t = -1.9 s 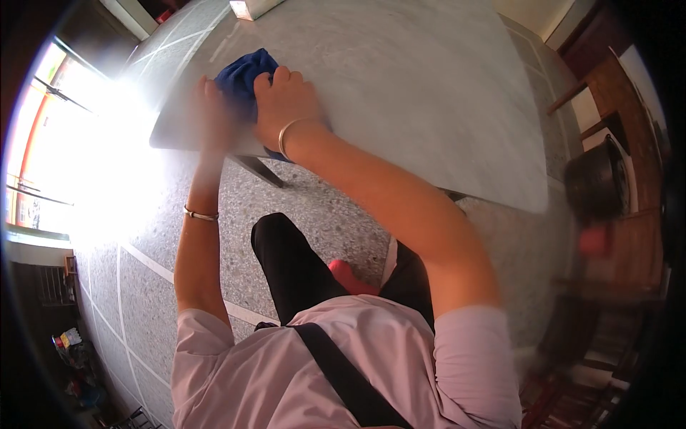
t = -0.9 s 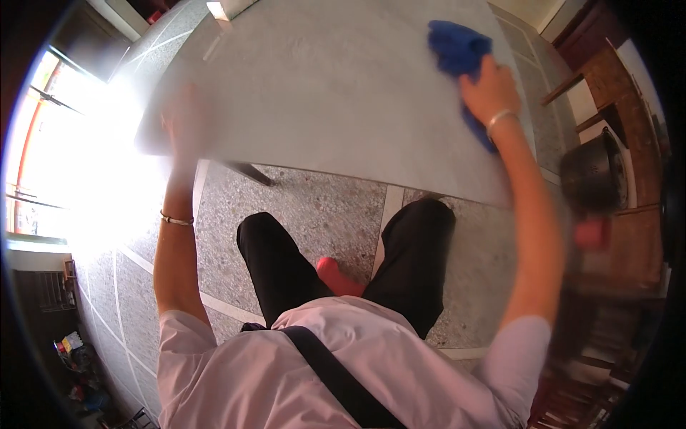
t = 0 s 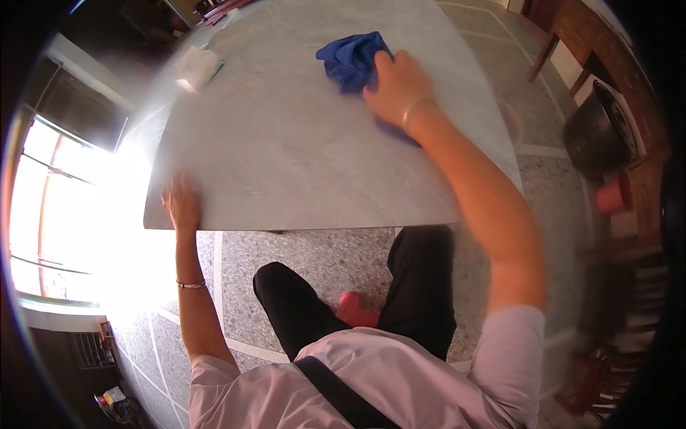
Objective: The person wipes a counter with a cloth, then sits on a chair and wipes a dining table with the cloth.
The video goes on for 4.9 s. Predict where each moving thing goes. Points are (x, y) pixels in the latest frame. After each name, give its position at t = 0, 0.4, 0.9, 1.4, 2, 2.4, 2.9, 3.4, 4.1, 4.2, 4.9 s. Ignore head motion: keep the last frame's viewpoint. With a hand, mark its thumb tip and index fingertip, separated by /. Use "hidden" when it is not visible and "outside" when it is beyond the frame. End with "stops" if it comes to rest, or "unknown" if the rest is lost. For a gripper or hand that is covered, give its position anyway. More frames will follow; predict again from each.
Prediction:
left hand: (188, 186)/(181, 171) (185, 175)/(183, 171) (184, 176)/(182, 171) (185, 175)/(182, 172) (193, 187)/(190, 179) (186, 176)/(184, 177) stops
right hand: (369, 90)/(383, 68) (368, 92)/(383, 66) (367, 92)/(381, 67) (368, 91)/(381, 68) (364, 90)/(370, 60) (378, 81)/(379, 52) stops

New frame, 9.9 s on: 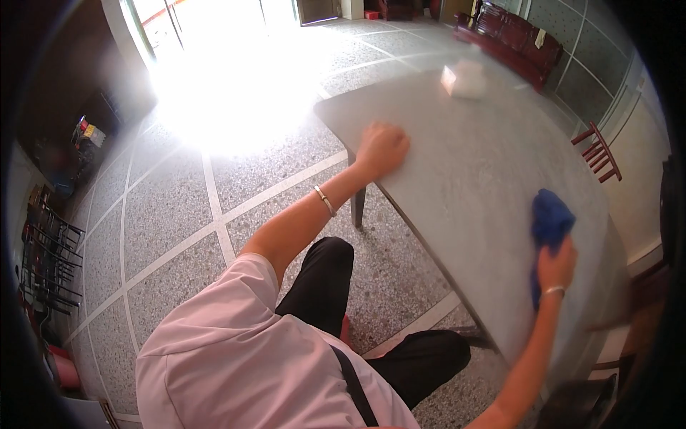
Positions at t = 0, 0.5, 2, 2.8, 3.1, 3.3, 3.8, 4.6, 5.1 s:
blue cloth: (551, 225) (518, 221) (369, 99) (452, 149) (455, 151) stops
left hand: (405, 138)/(400, 143) (411, 143)/(407, 130) (363, 107)/(353, 96) (450, 159)/(441, 140) (450, 160)/(438, 139) (455, 161)/(439, 145) (456, 166)/(445, 144) (451, 161)/(435, 143) (455, 163)/(439, 146)
right hand: (551, 248)/(568, 234) (524, 250)/(540, 223) (551, 245)/(551, 241) (540, 236)/(540, 232) stops

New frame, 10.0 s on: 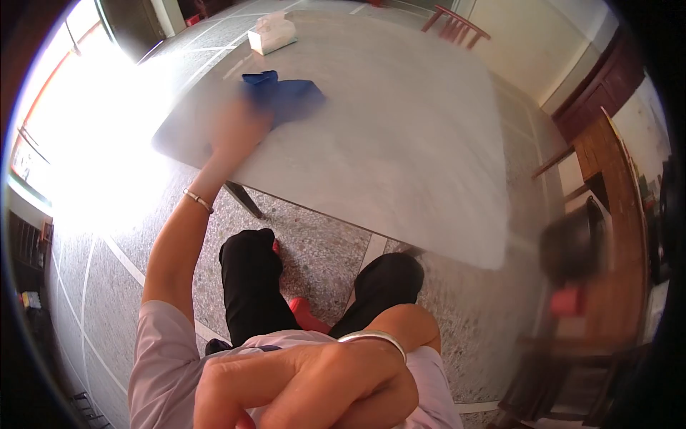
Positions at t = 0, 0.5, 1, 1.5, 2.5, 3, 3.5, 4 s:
right hand: outside outside (509, 396)/outside (503, 385)/outside outside outside/(448, 415) outside outside/(418, 426)

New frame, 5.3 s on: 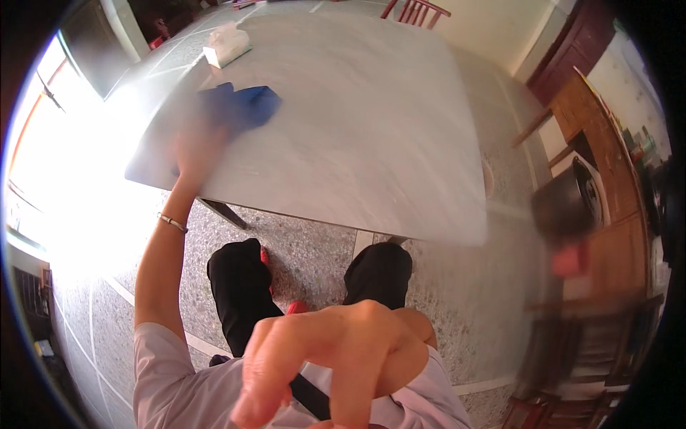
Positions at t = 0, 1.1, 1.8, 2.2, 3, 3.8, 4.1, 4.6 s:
blue cloth: (234, 110) (231, 111) (232, 111) (235, 110) (387, 143) (236, 107) (178, 113) (267, 119)
left hand: (225, 125)/(206, 118) (226, 125)/(208, 118) (225, 123)/(207, 117) (228, 127)/(210, 119) (365, 153)/(361, 129) (225, 125)/(212, 109) (180, 126)/(164, 117) (261, 139)/(245, 130)
right hand: (354, 404)/outside (354, 370)/(328, 359) (299, 129)/(303, 132) (288, 151)/(301, 163) (276, 228)/(293, 218) (277, 219)/(300, 211) (277, 217)/(300, 211) (289, 152)/(284, 139)

